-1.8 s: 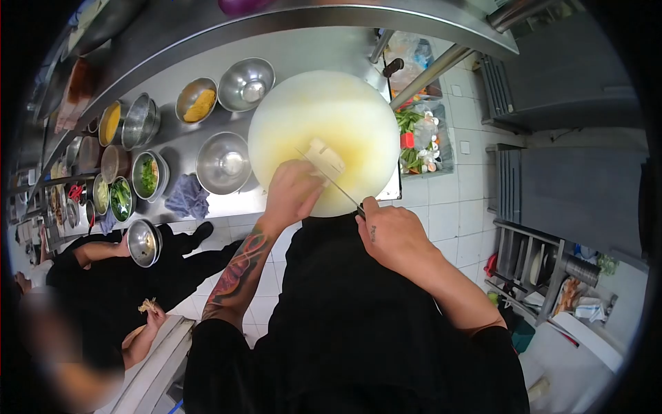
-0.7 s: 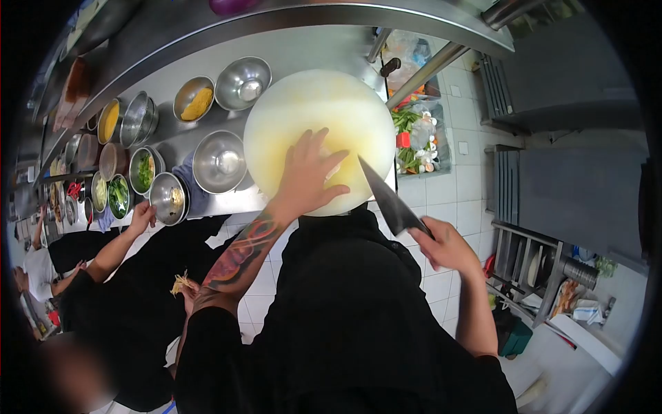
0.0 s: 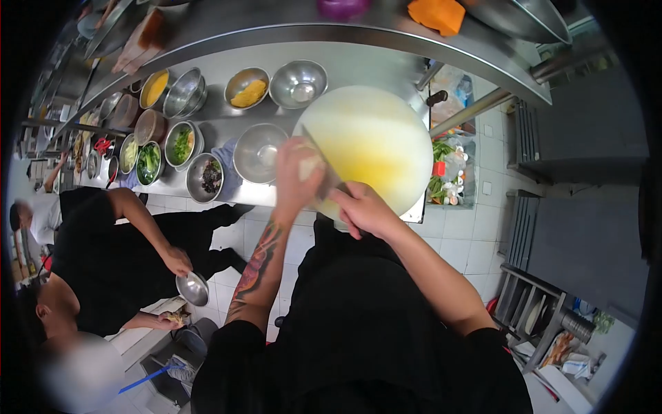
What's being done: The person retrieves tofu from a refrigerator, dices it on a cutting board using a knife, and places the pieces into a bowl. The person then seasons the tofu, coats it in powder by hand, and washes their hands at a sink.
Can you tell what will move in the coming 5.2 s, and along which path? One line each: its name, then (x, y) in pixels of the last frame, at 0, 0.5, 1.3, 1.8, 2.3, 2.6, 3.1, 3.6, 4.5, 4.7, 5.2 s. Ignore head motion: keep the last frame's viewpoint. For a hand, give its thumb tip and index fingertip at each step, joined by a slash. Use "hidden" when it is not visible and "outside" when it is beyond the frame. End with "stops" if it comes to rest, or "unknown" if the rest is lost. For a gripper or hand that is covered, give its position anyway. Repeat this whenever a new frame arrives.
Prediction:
kitchen knife with black handle: (329, 174) (368, 161) (385, 149) (385, 149) (385, 149) (385, 149) hidden hidden hidden hidden hidden
diced white tofu: (309, 166) (259, 153) (193, 170) (102, 182) (96, 186) (88, 190) (80, 195) (77, 211) (82, 226) stops
steel mixing bowl: (261, 153) (261, 153) (182, 175) (96, 184) (90, 188) (82, 192) (74, 197) (72, 213) (77, 227) (74, 225) (72, 225)
metal seasoning shaker: hidden hidden hidden (59, 110) (59, 110) (45, 151) (72, 180) (65, 202) (71, 211) stops
left hand: (320, 161)/(311, 148) (247, 160)/(234, 150) (180, 196)/(183, 175) (101, 199)/(103, 191) (92, 202)/(95, 193) (84, 204)/(86, 192) (79, 208)/(81, 202) (76, 222)/(78, 216) (82, 235)/(83, 228) (79, 234)/(79, 227) (77, 232)/(78, 226)
right hand: (333, 187)/(337, 199) (373, 189)/(381, 178) (308, 177)/(313, 160) (101, 167)/(99, 162) (56, 118)/(50, 100) (44, 160)/(43, 142) (65, 177)/(68, 174) (60, 207)/(63, 201) (64, 207)/(67, 206) (66, 210)/(69, 208) (62, 215)/(65, 211)

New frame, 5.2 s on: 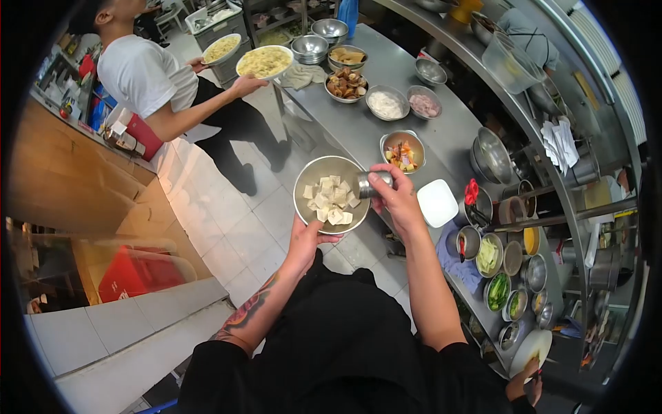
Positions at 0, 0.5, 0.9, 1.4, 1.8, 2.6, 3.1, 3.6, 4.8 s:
diced white tofu: (331, 200) (325, 183) (330, 189) (340, 198) (333, 179) (346, 204) (365, 202) (350, 191) (196, 83)
steel mixing bowl: (331, 195) (328, 189) (331, 194) (341, 197) (338, 189) (346, 201) (363, 198) (346, 187) (195, 83)
metal seasoning shaker: (374, 184) (387, 185) (394, 188) (374, 174) (402, 179) (375, 183) (453, 220) (593, 234) hidden
left hand: (321, 217)/(318, 198) (317, 212)/(313, 192) (320, 218)/(317, 197) (327, 217)/(327, 199) (324, 213)/(321, 192) (333, 222)/(332, 202) (347, 219)/(350, 204) (336, 204)/(337, 196) (189, 89)/(192, 87)
right hand: (369, 172)/(370, 168) (405, 176)/(394, 171) (407, 180)/(398, 176) (370, 165)/(372, 162) (421, 171)/(407, 165) (379, 174)/(377, 171) (471, 229)/(462, 203) (590, 226)/(601, 243) (268, 60)/(270, 61)

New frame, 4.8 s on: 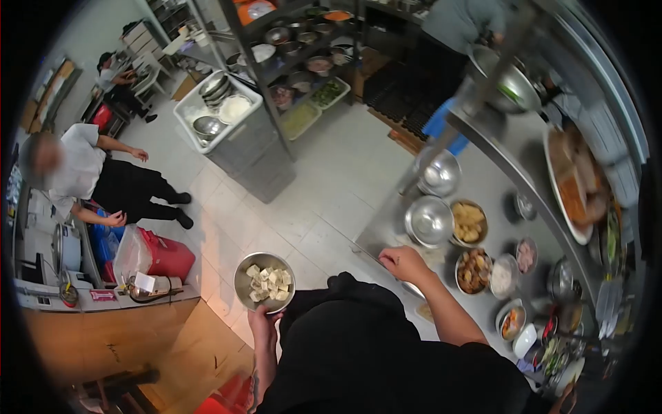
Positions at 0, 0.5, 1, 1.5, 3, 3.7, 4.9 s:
diced white tofu: (268, 284) (239, 166) (293, 85) (302, 55) (316, 45) (304, 51) (290, 59)
steel mixing bowl: (265, 283) (237, 165) (292, 84) (301, 55) (313, 45) (301, 52) (291, 60)
left hand: (266, 303)/(261, 288) (225, 179)/(228, 172) (280, 91)/(282, 89) (289, 58)/(290, 60) (315, 47)/(308, 51) (310, 55)/(302, 59) (305, 62)/(291, 67)
right hand: (386, 255)/(385, 253) (354, 168)/(358, 166) (338, 76)/(340, 75) (320, 15)/(318, 15) outside (299, 1)/outside (289, 10)/(287, 8)

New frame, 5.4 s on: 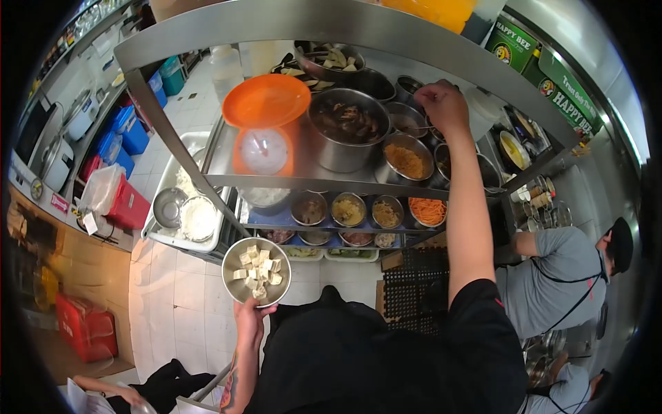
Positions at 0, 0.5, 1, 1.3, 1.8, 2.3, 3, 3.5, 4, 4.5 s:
diced white tofu: (259, 271) (259, 274) (262, 256) (262, 258) (269, 259) (270, 273) (267, 268) (248, 262) (246, 263) (246, 270)
steel mixing bowl: (257, 272) (257, 276) (264, 259) (265, 259) (268, 261) (267, 273) (266, 267) (249, 262) (251, 265) (248, 268)
left hand: (257, 297)/(251, 279) (259, 300)/(253, 283) (262, 282)/(251, 265) (264, 284)/(252, 265) (266, 285)/(261, 267) (267, 297)/(260, 280) (266, 290)/(260, 276) (252, 285)/(240, 268) (252, 288)/(242, 272) (250, 291)/(242, 274)
right hand: (416, 98)/(416, 95) (412, 117)/(411, 113) (279, 230)/(280, 225) (261, 236)/(260, 234) (313, 200)/(308, 192) (417, 119)/(415, 116) (291, 220)/(293, 218) (240, 245)/(240, 243) (227, 245)/(227, 240) (232, 257)/(230, 250)

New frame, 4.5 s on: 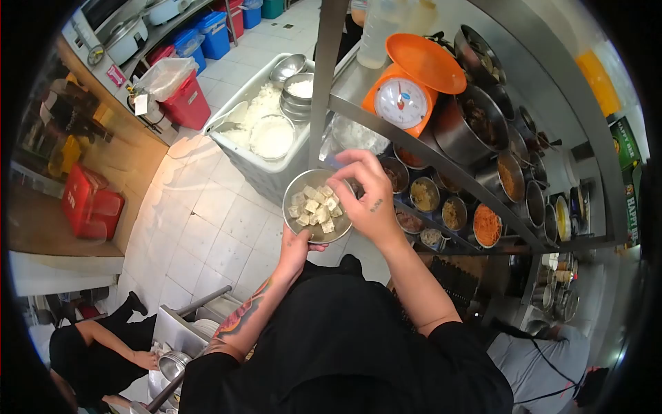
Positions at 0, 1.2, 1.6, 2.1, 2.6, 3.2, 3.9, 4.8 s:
diced white tofu: (316, 207) (310, 229) (297, 225) (286, 220) (260, 233) (239, 245) (240, 241) (229, 247)
steel mixing bowl: (319, 206) (309, 227) (297, 223) (287, 215) (265, 232) (239, 245) (240, 241) (229, 247)
left hand: (311, 229)/(308, 209) (314, 249)/(307, 237) (298, 244)/(292, 231) (294, 236)/(283, 223) (270, 250)/(255, 238) (251, 264)/(235, 250) (244, 258)/(234, 244) (236, 265)/(222, 252)
right hand: (331, 188)/(333, 180) (343, 134)/(345, 129) (369, 115)/(369, 116) (275, 177)/(270, 178) (229, 200)/(232, 201) (202, 213)/(205, 210) (212, 220)/(207, 214) (203, 228)/(190, 220)

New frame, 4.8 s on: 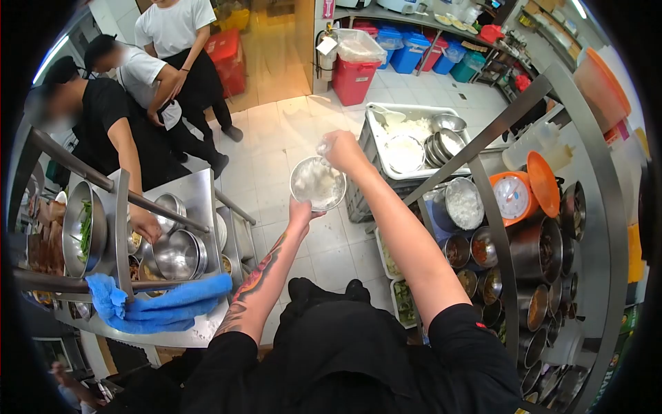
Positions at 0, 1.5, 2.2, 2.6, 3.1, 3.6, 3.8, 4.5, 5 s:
diced white tofu: (318, 183) (373, 216) (353, 198) (332, 192) (327, 190) (325, 175) (315, 165) (233, 355) (168, 334)
steel mixing bowl: (318, 183) (373, 216) (354, 197) (334, 191) (328, 189) (327, 173) (316, 165) (232, 355) (168, 334)
left hand: (310, 198)/(308, 182) (364, 232)/(365, 218) (344, 216)/(343, 198) (327, 208)/(325, 189) (324, 205)/(320, 188) (322, 189)/(321, 178) (311, 184)/(311, 177) (246, 361)/(238, 359) (177, 336)/(177, 335)
right hand: (327, 149)/(323, 136) (458, 203)/(461, 197) (366, 174)/(362, 161) (345, 162)/(342, 150) (336, 160)/(331, 154) (325, 153)/(318, 145) (315, 136)/(312, 134) (303, 140)/(298, 141) (294, 136)/(289, 138)

